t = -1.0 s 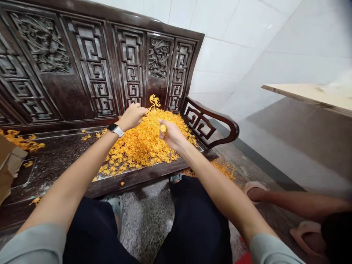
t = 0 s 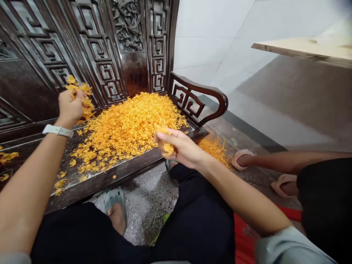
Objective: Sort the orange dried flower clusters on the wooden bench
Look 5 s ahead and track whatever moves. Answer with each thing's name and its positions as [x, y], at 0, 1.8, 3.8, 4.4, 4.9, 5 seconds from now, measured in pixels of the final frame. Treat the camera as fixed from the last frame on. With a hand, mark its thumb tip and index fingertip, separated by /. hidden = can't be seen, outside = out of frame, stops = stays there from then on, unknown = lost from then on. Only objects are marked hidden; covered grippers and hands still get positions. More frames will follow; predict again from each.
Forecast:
orange flower sprig bunch: [80, 95] [95, 106] [86, 101] [105, 110] [67, 111] [76, 107]
left hand: [76, 93]/[82, 98] [114, 104]/[105, 110] [98, 110]/[96, 114] [122, 123]/[115, 116] [87, 106]/[82, 111] [87, 106]/[85, 110]
right hand: [155, 136]/[155, 145] [132, 101]/[145, 96] [124, 116]/[130, 106] [118, 114]/[127, 117] [99, 175]/[109, 172] [108, 121]/[109, 122]

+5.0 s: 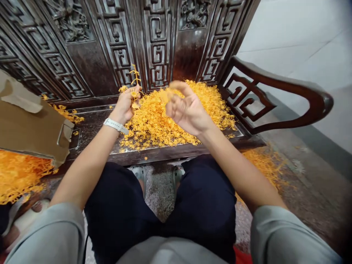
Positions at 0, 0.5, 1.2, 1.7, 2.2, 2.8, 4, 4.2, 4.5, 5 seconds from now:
orange flower sprig bunch: [133, 87] [153, 100] [176, 109] [186, 108] [178, 100] [154, 101] [131, 110] [108, 110] [108, 109] [122, 114]
left hand: [141, 87]/[138, 90] [168, 108]/[163, 107] [191, 104]/[182, 114] [198, 105]/[195, 111] [196, 103]/[188, 107] [168, 102]/[159, 103] [147, 111]/[141, 117] [127, 110]/[122, 115] [127, 108]/[125, 114] [131, 117]/[127, 118]
right hand: [170, 104]/[166, 106] [170, 103]/[167, 107] [212, 143]/[217, 136] [230, 111]/[230, 114] [197, 97]/[201, 102] [168, 98]/[171, 99] [158, 87]/[162, 104] [169, 83]/[173, 103] [124, 90]/[131, 106] [135, 86]/[143, 101]

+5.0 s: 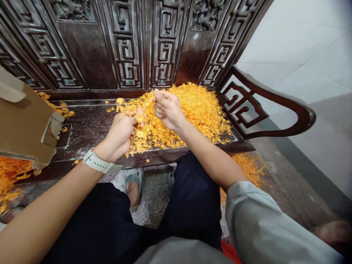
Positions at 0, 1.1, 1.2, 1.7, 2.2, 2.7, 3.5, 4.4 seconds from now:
orange flower sprig bunch: [134, 114] [156, 113] [159, 112] [167, 113] [178, 124] [171, 122] [171, 114] hidden
left hand: [144, 118]/[140, 118] [169, 117]/[162, 111] [170, 117]/[162, 111] [181, 117]/[170, 118] [192, 127]/[178, 131] [182, 124]/[176, 124] [179, 106]/[177, 103] unknown
right hand: [154, 84]/[157, 101] [169, 90]/[174, 99] [169, 99]/[171, 108] [178, 101]/[184, 98] [193, 92]/[193, 94] [175, 113]/[181, 115] [189, 96]/[178, 105] [182, 101]/[183, 99]

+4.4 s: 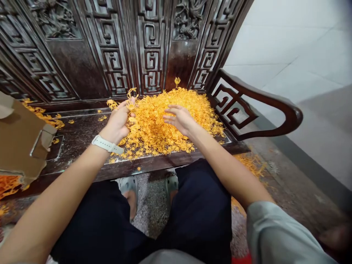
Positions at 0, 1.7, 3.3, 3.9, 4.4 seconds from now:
orange flower sprig bunch: hidden [125, 105] [162, 135] [179, 135] [170, 131]
right hand: [165, 108]/[167, 106] [155, 115]/[154, 107] [238, 150]/[238, 149] [176, 140]/[175, 132] [178, 115]/[183, 123]

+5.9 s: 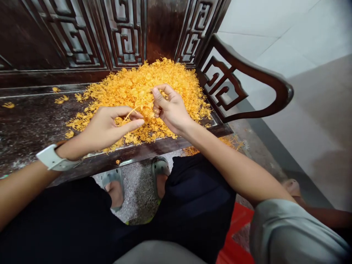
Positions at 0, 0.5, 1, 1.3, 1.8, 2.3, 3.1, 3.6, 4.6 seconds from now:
orange flower sprig bunch: [132, 112] [149, 111] [158, 106] [123, 105] [145, 119] [149, 109] [144, 107] [108, 73] [67, 71]
left hand: [146, 123]/[142, 122] [146, 115]/[142, 121] [149, 113]/[144, 121] [119, 111]/[118, 119] [135, 121]/[131, 128] [140, 117]/[136, 124] [149, 99]/[141, 106] [112, 80]/[114, 83] [77, 61]/[87, 82]
right hand: [148, 85]/[155, 94] [151, 89]/[159, 98] [167, 67]/[175, 89] [227, 54]/[227, 79] [157, 70]/[154, 66] [168, 84]/[171, 97] [151, 97]/[156, 110] [185, 70]/[162, 91] [155, 81]/[150, 76]

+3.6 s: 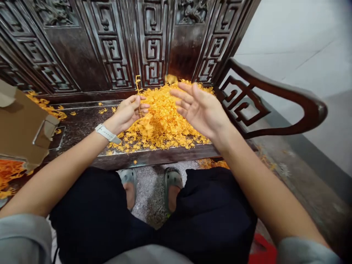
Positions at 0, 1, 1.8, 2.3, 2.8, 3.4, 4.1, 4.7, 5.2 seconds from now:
orange flower sprig bunch: [139, 94] [115, 93] [140, 89] [123, 84] [123, 90] [102, 88] [94, 96] [97, 94] [92, 99]
left hand: [141, 98]/[142, 100] [122, 87]/[124, 99] [150, 100]/[144, 95] [133, 95]/[127, 96] [139, 99]/[131, 100] [124, 92]/[116, 97] [110, 96]/[103, 101] [112, 102]/[107, 103] [108, 103]/[101, 104]
right hand: [185, 95]/[173, 106] [169, 100]/[167, 97] [151, 114]/[157, 115] [130, 169]/[133, 175] [150, 109]/[154, 94] [127, 110]/[128, 114] [125, 115]/[129, 102] [111, 135]/[116, 136] [85, 184]/[101, 177]

